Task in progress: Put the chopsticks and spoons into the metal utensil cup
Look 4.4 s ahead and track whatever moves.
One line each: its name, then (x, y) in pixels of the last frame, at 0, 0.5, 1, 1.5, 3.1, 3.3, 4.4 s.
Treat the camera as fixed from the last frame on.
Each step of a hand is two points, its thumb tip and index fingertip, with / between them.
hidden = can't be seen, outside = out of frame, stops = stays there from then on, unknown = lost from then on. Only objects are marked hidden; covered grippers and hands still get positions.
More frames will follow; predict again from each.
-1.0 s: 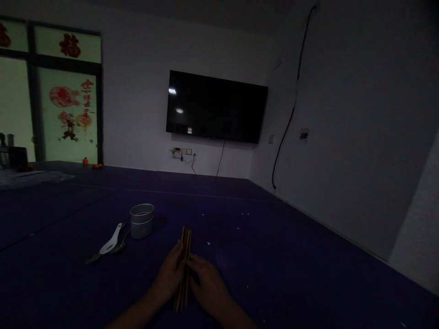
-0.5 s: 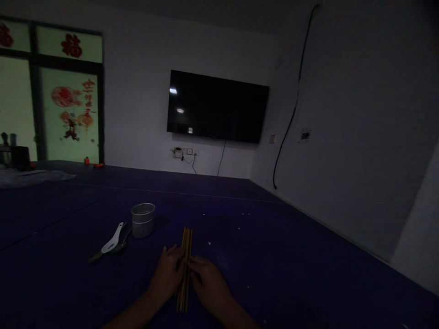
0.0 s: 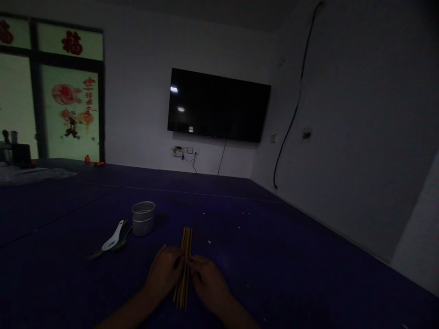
left hand: (181, 260)/(189, 256) (182, 257)/(188, 254) (185, 265)/(183, 271) (183, 262)/(183, 270) (176, 255)/(184, 248) unknown

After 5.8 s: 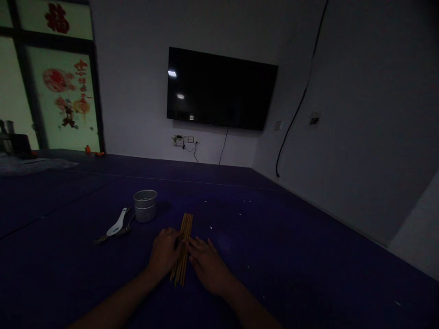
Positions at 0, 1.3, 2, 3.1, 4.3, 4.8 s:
left hand: (182, 240)/(184, 237) (186, 242)/(186, 246) (178, 239)/(176, 244) (181, 243)/(182, 244) (183, 244)/(181, 249) (183, 247)/(179, 250)

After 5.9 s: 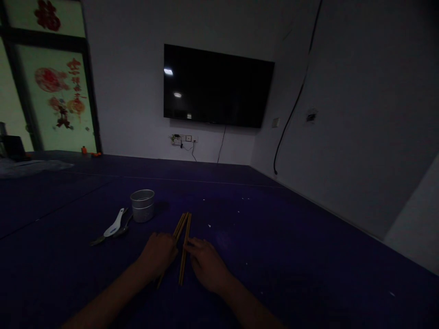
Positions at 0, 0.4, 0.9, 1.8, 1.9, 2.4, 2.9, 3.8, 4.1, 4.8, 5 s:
left hand: (174, 248)/(173, 252) (172, 246)/(169, 252) (171, 246)/(168, 255) (177, 239)/(175, 240) (179, 239)/(177, 242) (184, 237)/(184, 237) (182, 240)/(185, 240) (175, 239)/(180, 237) (174, 239)/(173, 242) (178, 235)/(176, 244) (182, 237)/(182, 247)

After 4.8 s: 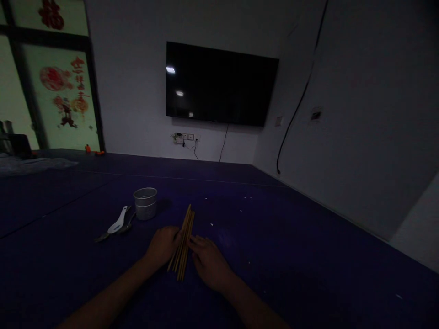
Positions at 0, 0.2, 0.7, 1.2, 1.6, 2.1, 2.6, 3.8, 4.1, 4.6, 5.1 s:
left hand: (180, 233)/(179, 242) (184, 235)/(184, 245) (183, 236)/(181, 246) (184, 238)/(182, 244) (185, 235)/(188, 230) (184, 235)/(189, 231) (184, 235)/(188, 231) (181, 239)/(184, 240) (182, 237)/(185, 236) (183, 238)/(186, 239) (181, 238)/(186, 231)

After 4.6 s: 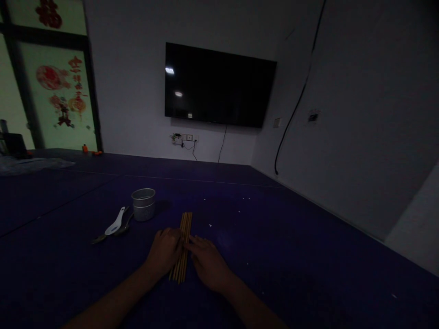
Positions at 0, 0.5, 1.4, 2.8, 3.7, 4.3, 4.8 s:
left hand: (182, 239)/(184, 240) (179, 239)/(184, 232) stops

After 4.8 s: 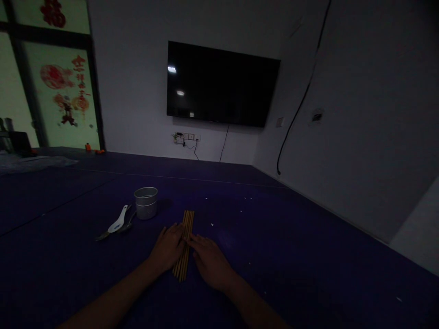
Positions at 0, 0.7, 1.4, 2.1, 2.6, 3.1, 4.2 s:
white ceramic spoon: (119, 220) (119, 220) (119, 220) (122, 215) (123, 216) (125, 212) (191, 232)
left hand: (183, 239)/(187, 228) (183, 238)/(186, 228) (183, 235)/(186, 226) (126, 218)/(116, 225) (128, 219)/(118, 226) (123, 219)/(123, 227) (181, 233)/(183, 243)
right hand: (195, 255)/(184, 241) (195, 256)/(184, 240) (196, 255)/(185, 238) (200, 246)/(193, 247) (199, 246)/(192, 248) (199, 246)/(192, 248) (200, 238)/(198, 220)

